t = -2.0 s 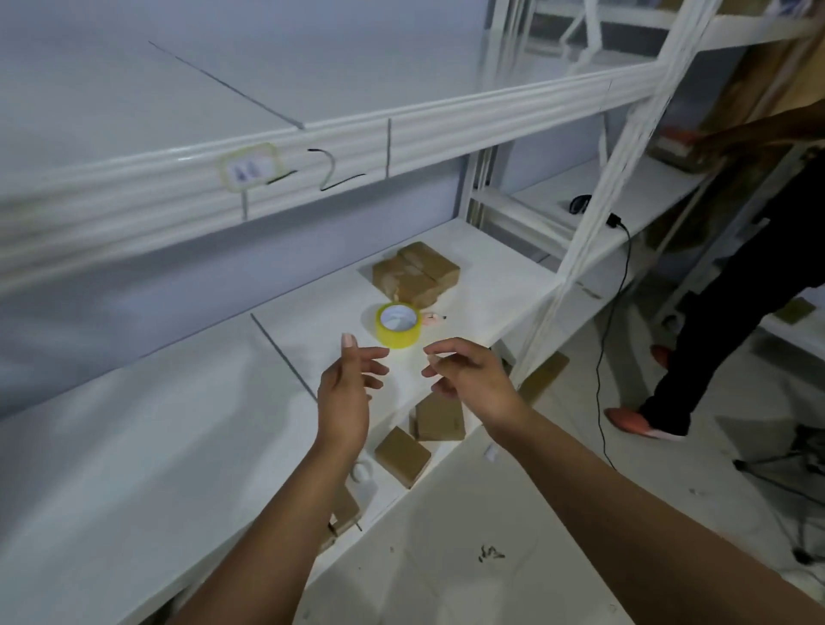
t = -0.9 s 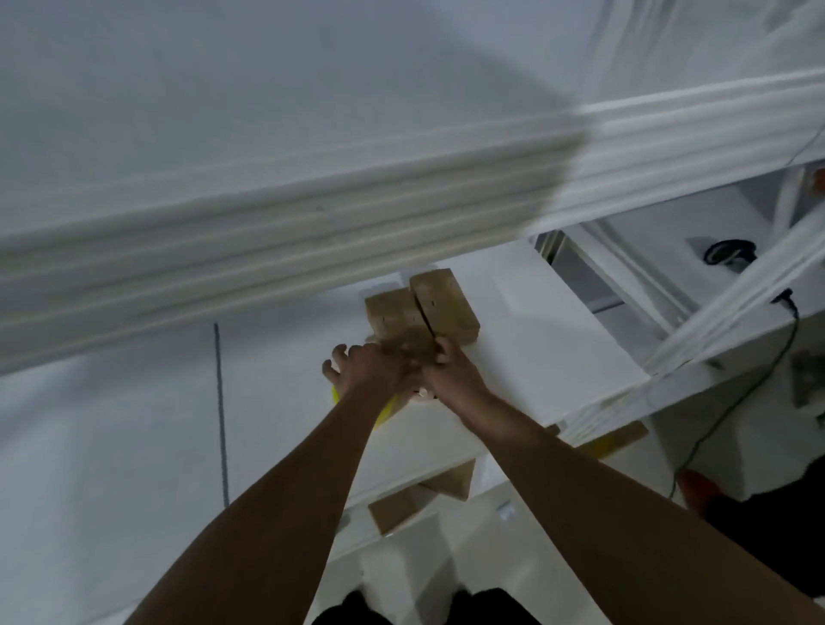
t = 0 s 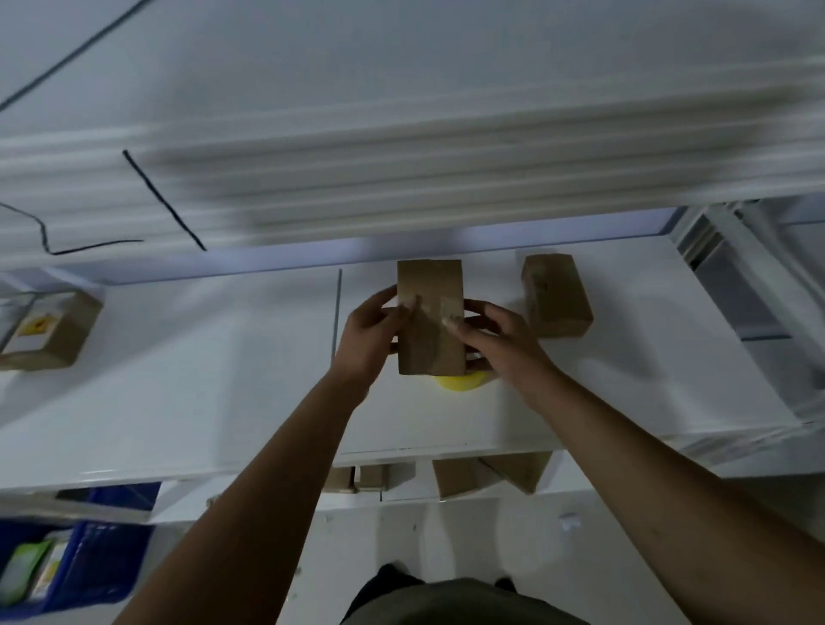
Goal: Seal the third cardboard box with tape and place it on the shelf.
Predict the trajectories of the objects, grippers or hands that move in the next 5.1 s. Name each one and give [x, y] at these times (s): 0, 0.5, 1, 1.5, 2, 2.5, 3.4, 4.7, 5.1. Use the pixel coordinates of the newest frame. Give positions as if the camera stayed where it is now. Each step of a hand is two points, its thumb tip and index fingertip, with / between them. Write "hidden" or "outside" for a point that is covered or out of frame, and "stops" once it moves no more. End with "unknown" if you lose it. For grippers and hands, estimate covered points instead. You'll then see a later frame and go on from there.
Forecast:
cardboard box with shipping label: [431, 317] [391, 339] [382, 364] [358, 341] [358, 341] [358, 341] [358, 341] [343, 348] [338, 340]
yellow tape roll: [463, 379] [463, 379] [459, 357] [468, 356] [471, 328] [444, 340] [435, 343] [417, 355] [459, 329]
left hand: [410, 299]/[404, 286] [375, 328]/[380, 323] [384, 339]/[387, 303] [429, 342]/[440, 346] [422, 322]/[435, 315] [380, 335]/[388, 339] [337, 338]/[340, 341] [343, 330]/[362, 343] [336, 331]/[345, 348]
right hand: [451, 321]/[452, 306] [423, 327]/[433, 328] [447, 392]/[449, 379] [464, 388]/[460, 370] [472, 357]/[478, 339] [449, 354]/[453, 337] [391, 317]/[438, 309] [426, 342]/[446, 364] [445, 332]/[481, 329]

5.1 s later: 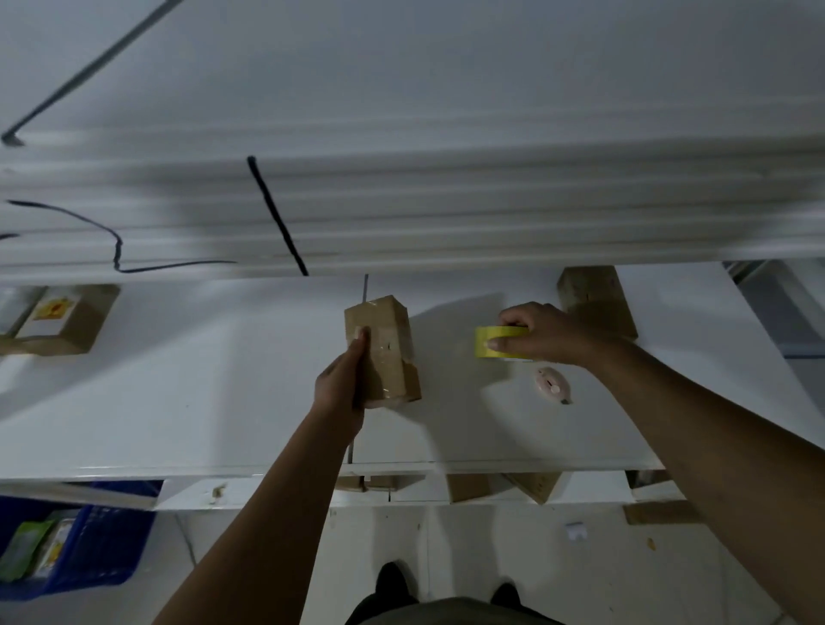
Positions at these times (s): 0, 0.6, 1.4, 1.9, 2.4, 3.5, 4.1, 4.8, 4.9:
cardboard box with shipping label: [383, 352] [400, 366] [395, 365] [395, 364] [372, 354] [414, 366] [405, 368] [390, 358] [390, 358]
small pink cutter: [553, 384] [553, 384] [453, 360] [438, 359] [468, 406] hidden hidden [470, 406] [470, 406]
left hand: [369, 336]/[374, 352] [387, 335]/[372, 351] [383, 339]/[364, 350] [382, 340]/[364, 349] [348, 340]/[356, 350] [375, 340]/[399, 339] [394, 347]/[401, 356] [461, 368]/[459, 354] [456, 363]/[451, 363]
right hand: [484, 343]/[522, 342] [543, 330]/[555, 345] [457, 361]/[470, 366] [434, 360]/[455, 372] [459, 409]/[488, 410] [461, 345]/[447, 337] [428, 352]/[448, 334] [493, 374]/[503, 349] [492, 380]/[501, 354]

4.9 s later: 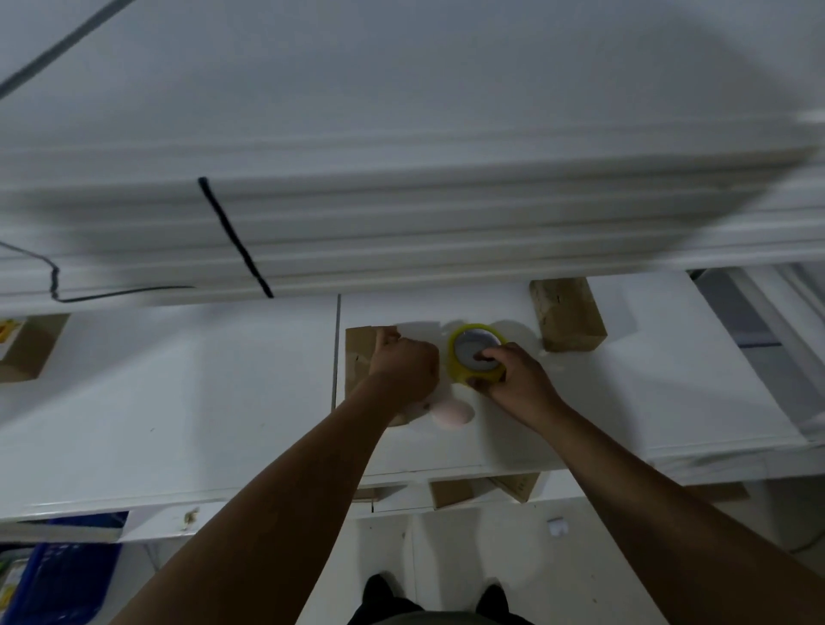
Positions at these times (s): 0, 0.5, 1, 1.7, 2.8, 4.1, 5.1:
cardboard box with shipping label: [365, 365] [365, 365] [365, 365] [369, 376] [356, 342] [363, 365] [379, 366]
yellow tape roll: [477, 353] [503, 330] [450, 365] [444, 374] [434, 347] [447, 375] [469, 376]
left hand: [434, 369]/[429, 369] [441, 338]/[446, 341] [335, 361]/[335, 354] [326, 372]/[326, 369] [318, 333]/[350, 328] [327, 356]/[370, 350] [330, 337]/[401, 346]
right hand: [471, 384]/[478, 357] [501, 366]/[506, 349] [404, 351]/[459, 348] [383, 368]/[431, 354] [433, 323]/[477, 344] [406, 351]/[461, 366] [427, 343]/[485, 359]

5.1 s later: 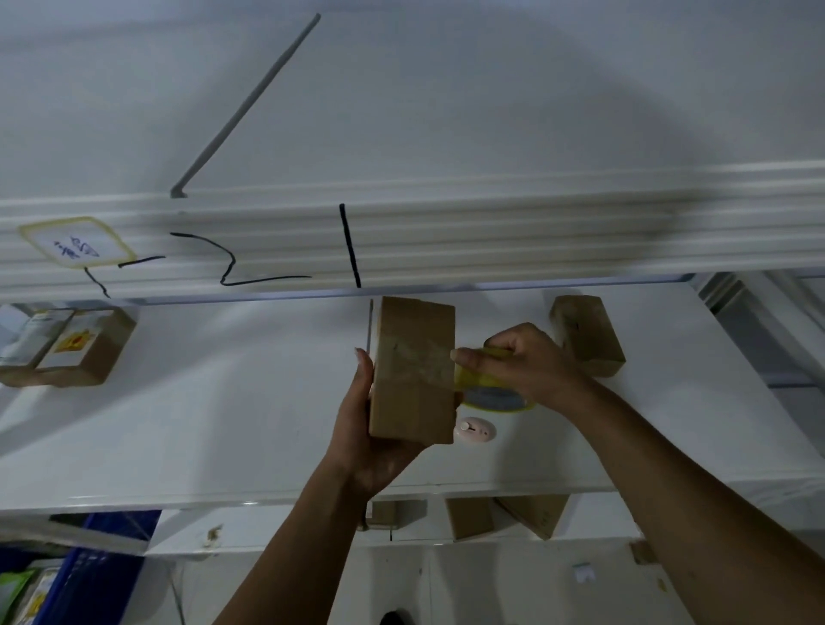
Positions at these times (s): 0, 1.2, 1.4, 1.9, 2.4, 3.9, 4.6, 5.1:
cardboard box with shipping label: [414, 371] [410, 376] [398, 369] [391, 366] [419, 372] [423, 374] [416, 376] [416, 376]
yellow tape roll: [494, 381] [478, 374] [464, 366] [450, 357] [491, 376] [509, 364] [501, 365] [501, 365]
small pink cutter: [476, 429] [476, 429] [476, 429] [476, 429] [476, 429] [476, 429] [468, 423] [464, 353]
left hand: [372, 346]/[431, 359] [385, 352]/[406, 363] [401, 336]/[408, 355] [383, 345]/[382, 345] [393, 352]/[426, 369] [407, 357]/[408, 364] [398, 359]/[406, 377] [397, 358]/[406, 374]
right hand: [457, 353]/[508, 372] [437, 351]/[484, 365] [423, 350]/[478, 358] [460, 348]/[487, 368] [452, 343]/[490, 362] [480, 370]/[509, 367] [467, 421]/[490, 425] [466, 358]/[475, 352]

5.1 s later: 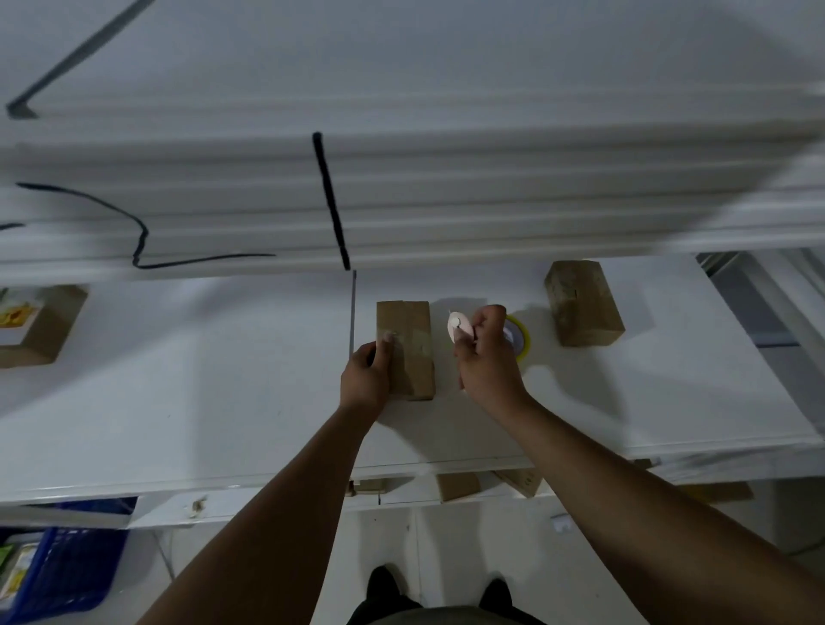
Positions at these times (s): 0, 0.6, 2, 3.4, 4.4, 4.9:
cardboard box with shipping label: [406, 350] [403, 348] [440, 342] [273, 384] outside [1, 329]
small pink cutter: [460, 327] [459, 391] hidden hidden hidden hidden
left hand: [385, 332]/[395, 348] [384, 331]/[396, 350] [401, 314]/[422, 321] [214, 408]/[245, 385] [3, 402]/outside [14, 371]/[18, 350]
right hand: [461, 331]/[471, 325] [465, 384]/[466, 365] [478, 316]/[448, 329] [294, 427]/[285, 347] [37, 367]/[80, 336] [52, 347]/[61, 336]

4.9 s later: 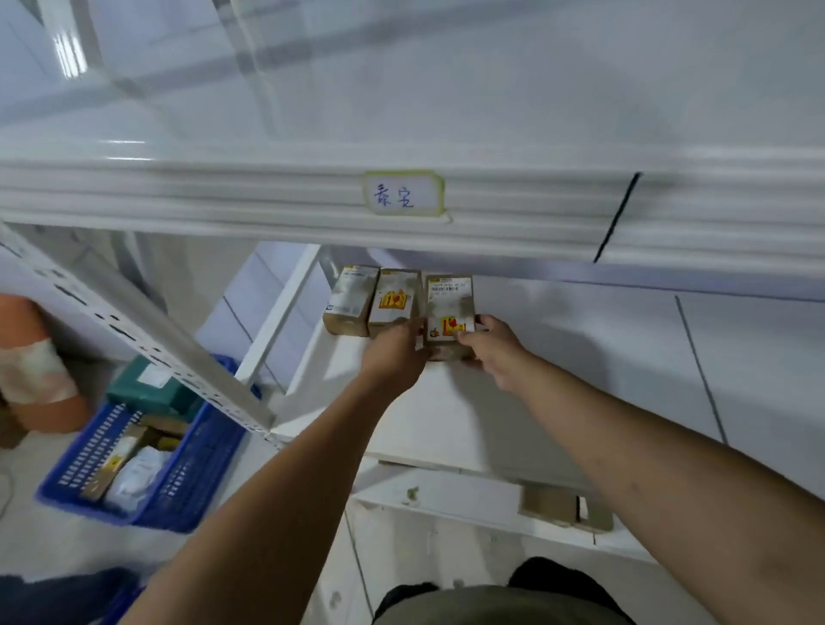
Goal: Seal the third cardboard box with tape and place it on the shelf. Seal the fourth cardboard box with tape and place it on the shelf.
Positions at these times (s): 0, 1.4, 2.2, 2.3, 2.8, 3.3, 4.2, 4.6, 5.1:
brown cardboard box: outside outside outside outside outside outside outside [768, 410] [772, 405]
left hand: [434, 350]/[429, 331] [633, 358]/[655, 358] outside outside outside outside outside [789, 401]/[741, 388] outside
right hand: [452, 333]/[460, 325] [678, 374]/[667, 368] outside outside outside outside outside outside outside

